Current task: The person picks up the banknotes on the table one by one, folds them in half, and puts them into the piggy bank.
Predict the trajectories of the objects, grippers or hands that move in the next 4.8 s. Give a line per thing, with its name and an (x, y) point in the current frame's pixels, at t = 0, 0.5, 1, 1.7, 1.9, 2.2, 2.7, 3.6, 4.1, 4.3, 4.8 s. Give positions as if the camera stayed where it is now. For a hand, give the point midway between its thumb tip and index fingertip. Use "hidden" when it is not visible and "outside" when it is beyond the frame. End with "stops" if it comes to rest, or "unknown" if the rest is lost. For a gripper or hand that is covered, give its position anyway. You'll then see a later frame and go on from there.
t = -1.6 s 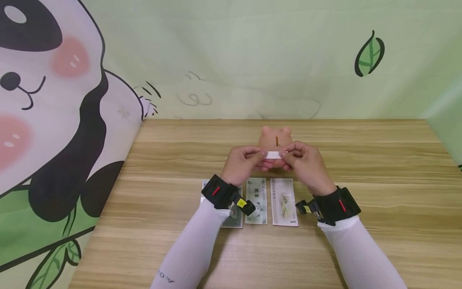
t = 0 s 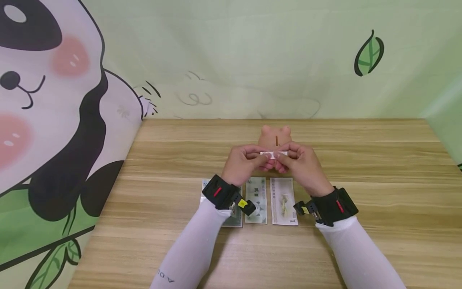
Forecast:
folded pale pink banknote: (273, 154) (272, 156) (273, 155) (277, 153) (286, 144) (297, 137) (300, 138) (296, 141) (287, 138) (286, 137) (282, 131)
left hand: (265, 154) (263, 154) (263, 154) (264, 154) (263, 151) (265, 152) (274, 156) stops
right hand: (270, 155) (268, 156) (273, 154) (277, 150) (287, 143) (296, 138) (297, 139) (292, 139) (283, 135) (281, 134) (272, 129)

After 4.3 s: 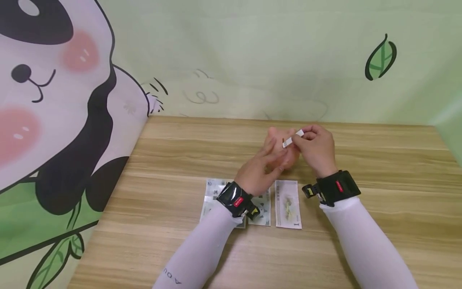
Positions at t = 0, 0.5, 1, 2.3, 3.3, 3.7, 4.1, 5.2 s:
right hand: (287, 136) (279, 130) (274, 132) (277, 137) (277, 140) (278, 141) (278, 141) (281, 146)

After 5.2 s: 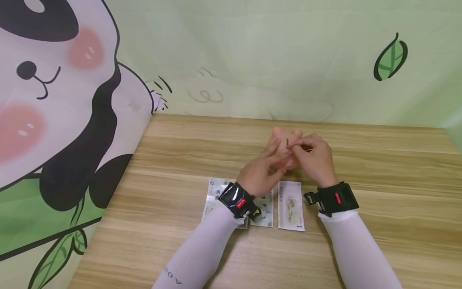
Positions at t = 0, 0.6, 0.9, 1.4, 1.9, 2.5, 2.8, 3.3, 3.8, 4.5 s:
pale green 2-yuan toy banknote: (213, 196) (213, 196) (213, 196) (213, 196) (213, 196) (213, 196) (213, 196) (213, 196) (218, 207) (221, 204)
left hand: (282, 158) (282, 158) (282, 159) (274, 153) (253, 163) (214, 178) (208, 180) stops
right hand: (285, 146) (285, 146) (285, 148) (277, 148) (254, 159) (230, 179) (225, 183) (224, 187) (224, 187) (231, 179)

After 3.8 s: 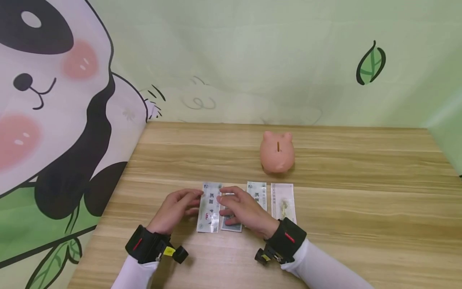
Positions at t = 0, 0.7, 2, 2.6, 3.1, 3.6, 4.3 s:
pale green 2-yuan toy banknote: (210, 207) (212, 203) (271, 160) (278, 155) stops
left hand: (200, 188) (201, 186) (253, 148) (260, 144) (259, 144) (263, 151) (264, 155)
right hand: (218, 190) (225, 182) (274, 150) (281, 151) stops

